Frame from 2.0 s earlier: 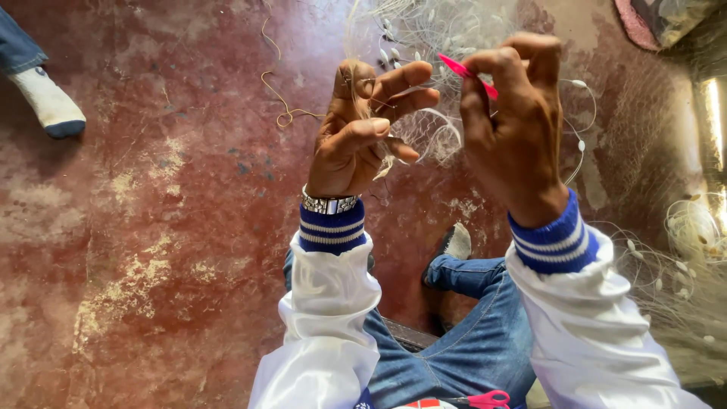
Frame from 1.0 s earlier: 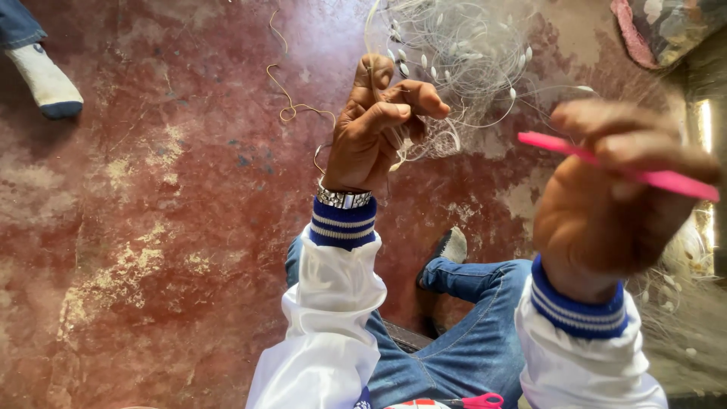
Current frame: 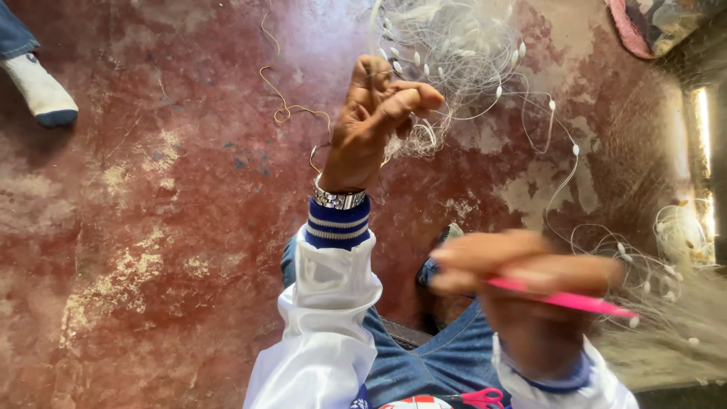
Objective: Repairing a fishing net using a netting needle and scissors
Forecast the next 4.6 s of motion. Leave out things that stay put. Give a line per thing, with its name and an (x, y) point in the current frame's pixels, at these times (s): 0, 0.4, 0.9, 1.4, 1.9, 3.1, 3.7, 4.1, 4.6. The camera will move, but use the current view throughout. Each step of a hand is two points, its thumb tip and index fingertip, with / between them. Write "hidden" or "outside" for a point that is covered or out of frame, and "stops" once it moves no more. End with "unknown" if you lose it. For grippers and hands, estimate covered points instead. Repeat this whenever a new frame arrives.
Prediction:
pink netting needle: (562, 299) (410, 198) (380, 290) (482, 89) (496, 110) (471, 217) (506, 246) (437, 224) (527, 238)
white fishing net with floats: (445, 62) (437, 60) (445, 60) (439, 56) (443, 61) (449, 75) (457, 73) (446, 70) (447, 71)
left hand: (407, 96)/(384, 85) (426, 111)/(391, 94) (435, 113)/(398, 104) (397, 93)/(375, 92) (413, 101)/(388, 97) (395, 90)/(377, 89) (410, 110)/(397, 88) (407, 113)/(396, 96) (428, 107)/(411, 98)
right hand: (558, 294)/(536, 280) (425, 198)/(406, 194) (384, 303)/(363, 285) (487, 109)/(480, 98) (475, 122)/(481, 92) (461, 227)/(445, 214) (499, 256)/(467, 239) (432, 236)/(414, 229) (515, 252)/(480, 242)

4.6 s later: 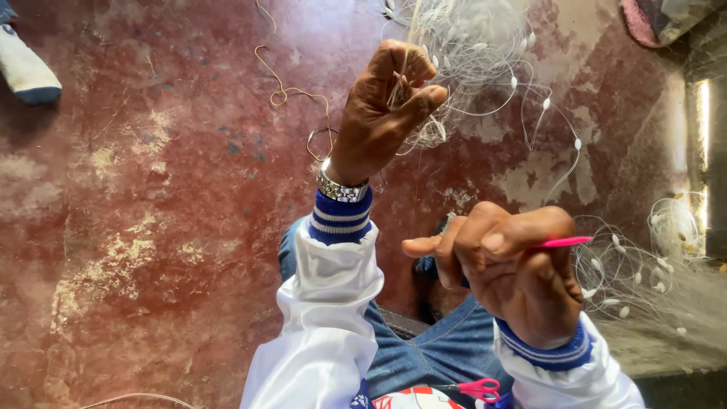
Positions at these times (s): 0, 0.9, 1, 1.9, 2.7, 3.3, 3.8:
pink netting needle: (554, 243) (441, 84) (442, 86) (420, 107) (550, 106) (583, 138) (560, 97)
white fishing net with floats: (463, 55) (433, 46) (431, 46) (436, 40) (445, 48) (452, 48) (441, 51)
left hand: (440, 93)/(423, 83) (407, 64)/(395, 73) (411, 66)/(400, 71) (419, 66)/(406, 70) (410, 59)/(399, 62) (426, 72)/(412, 71) (359, 48)/(361, 42)
right hand: (541, 258)/(501, 246) (434, 85)/(439, 74) (435, 90)/(451, 74) (432, 98)/(439, 98) (541, 96)/(550, 74) (537, 148)/(513, 138) (522, 96)/(528, 74)

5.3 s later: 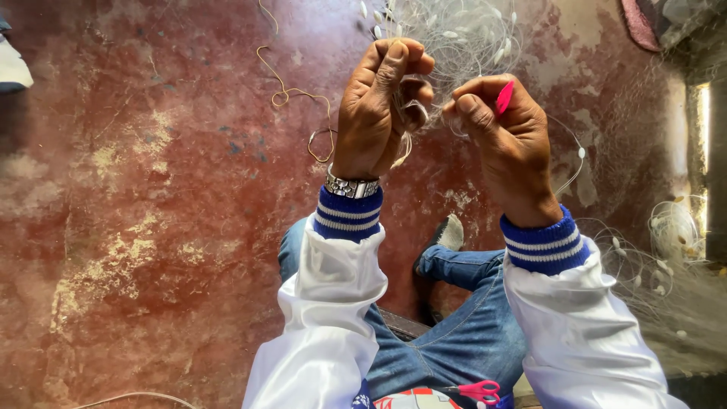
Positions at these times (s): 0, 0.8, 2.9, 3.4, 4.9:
pink netting needle: (504, 98) (430, 69) (362, 96) (381, 113) (398, 114)
pink-handled scissors: (468, 390) (468, 390) (532, 371) (470, 214) (459, 179)
white fishing net with floats: (452, 48) (488, 30) (514, 52) (509, 58) (502, 49)
left hand: (398, 51)/(415, 54) (417, 64)/(420, 50) (319, 70)/(333, 58) (344, 82)/(356, 75) (363, 83)/(378, 77)
right hand: (466, 98)/(460, 96) (449, 95)/(444, 85) (523, 376)/(531, 361) (507, 269)/(458, 229) (493, 224)/(448, 200)

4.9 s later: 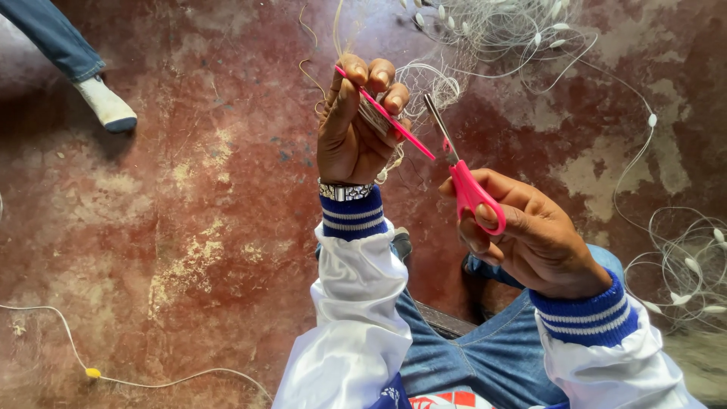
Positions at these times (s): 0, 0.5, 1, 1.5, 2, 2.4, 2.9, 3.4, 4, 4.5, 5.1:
pink netting needle: (385, 112) (390, 118) (389, 119) (388, 117) (394, 123) (394, 123) (395, 123) (400, 123) (401, 126) (400, 126) (408, 131)
pink-handled scissors: (460, 170) (463, 129) (455, 114) (470, 109) (455, 112) (459, 112) (453, 112) (461, 113) (454, 114) (453, 118) (456, 124)
white fishing net with floats: (479, 36) (487, 33) (482, 30) (480, 27) (483, 32) (481, 32) (483, 30) (483, 28) (486, 27) (521, 43) (574, 76)
left hand: (349, 88)/(361, 80) (360, 92)/(368, 86) (359, 88)/(369, 86) (357, 88)/(367, 83) (363, 91)/(372, 88) (364, 90)/(373, 89) (366, 92)/(375, 91) (369, 93)/(378, 91) (372, 98)/(380, 96) (373, 98)/(379, 97) (382, 105)/(390, 100)
right hand: (482, 213)/(445, 192) (456, 176)/(483, 129) (449, 157)/(472, 114) (470, 151)/(483, 112) (450, 154)/(476, 104) (465, 149)/(475, 111) (458, 154)/(477, 105) (471, 150)/(480, 114) (462, 154)/(481, 109) (458, 160)/(481, 114) (468, 162)/(485, 120)

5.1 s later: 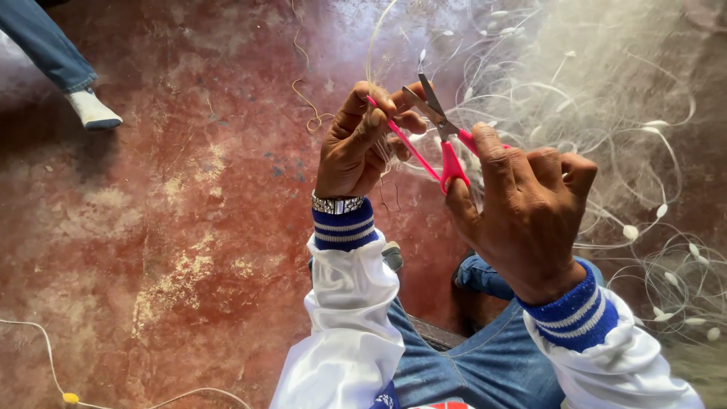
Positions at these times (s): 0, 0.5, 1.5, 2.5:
white fishing net with floats: (551, 91) (537, 79) (526, 67) (525, 65)

